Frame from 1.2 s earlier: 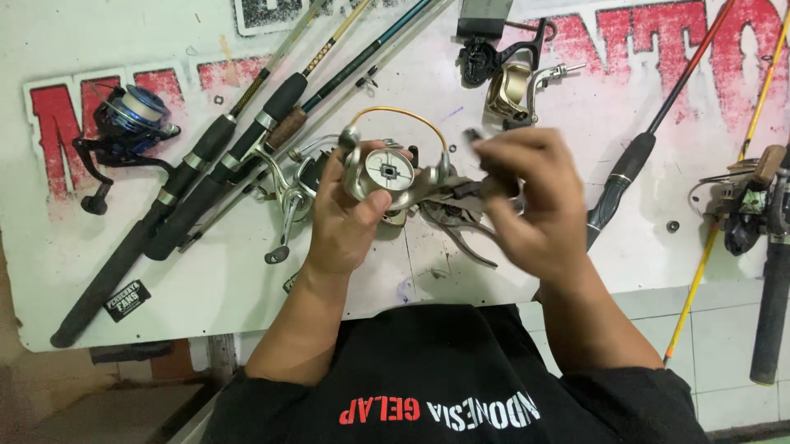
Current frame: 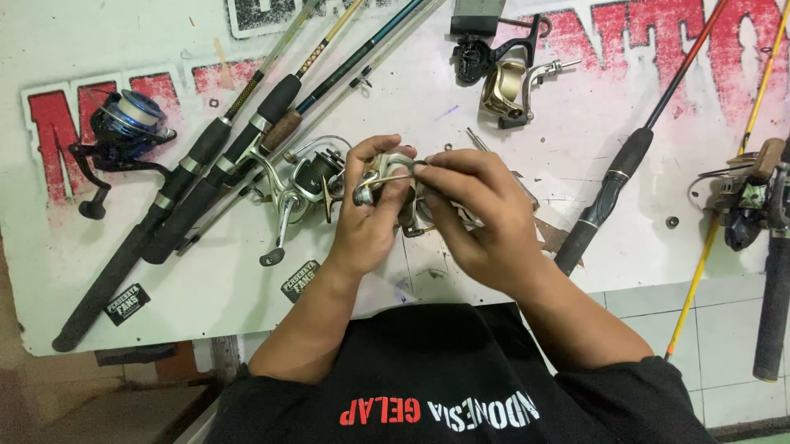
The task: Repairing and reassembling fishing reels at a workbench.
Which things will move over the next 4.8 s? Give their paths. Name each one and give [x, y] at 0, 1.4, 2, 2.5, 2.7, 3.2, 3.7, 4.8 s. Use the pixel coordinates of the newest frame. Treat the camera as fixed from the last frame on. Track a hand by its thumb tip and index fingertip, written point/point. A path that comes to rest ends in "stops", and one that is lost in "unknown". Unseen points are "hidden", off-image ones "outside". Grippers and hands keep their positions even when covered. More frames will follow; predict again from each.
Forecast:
silver reel rotor with bail wire: [388, 179] [430, 155] [454, 138] stops
gold spinning reel with black rotor and silver spool: [413, 217] [413, 217] [391, 179] [390, 178] [389, 177] [375, 160] [391, 167] [385, 176]
small dark piece of sandpaper: [421, 165] hidden [466, 158] [481, 180] [487, 179] [491, 167] hidden hidden
left hand: [405, 177]/[394, 139] [426, 184]/[385, 117] [404, 200]/[394, 166] [396, 227]/[405, 168] [410, 227]/[397, 167] [323, 172]/[345, 113] [409, 196]/[375, 136] [379, 190]/[366, 151]
right hand: [428, 191]/[420, 167] [482, 153]/[481, 142] [447, 162]/[451, 145] [453, 178]/[449, 151] [457, 176]/[455, 150] [481, 174]/[472, 147] [432, 171]/[409, 161] [454, 165]/[446, 146]

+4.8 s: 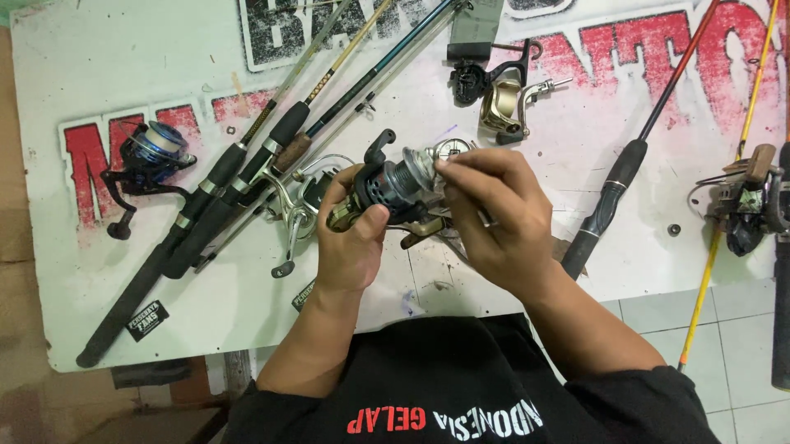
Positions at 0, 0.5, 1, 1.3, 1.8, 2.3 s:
gold spinning reel with black rotor and silver spool: [385, 192] [397, 196] [397, 207] [396, 206] [371, 183] [353, 176]
left hand: [380, 206]/[368, 171] [405, 227]/[386, 171] [400, 226]/[398, 184] [413, 230]/[395, 181] [352, 174]/[375, 160] [318, 161]/[365, 155]
right hand: [448, 180]/[438, 163] [443, 190]/[437, 169] [434, 207]/[423, 183] [448, 200]/[440, 183] [440, 200]/[428, 188] [437, 200]/[435, 170]

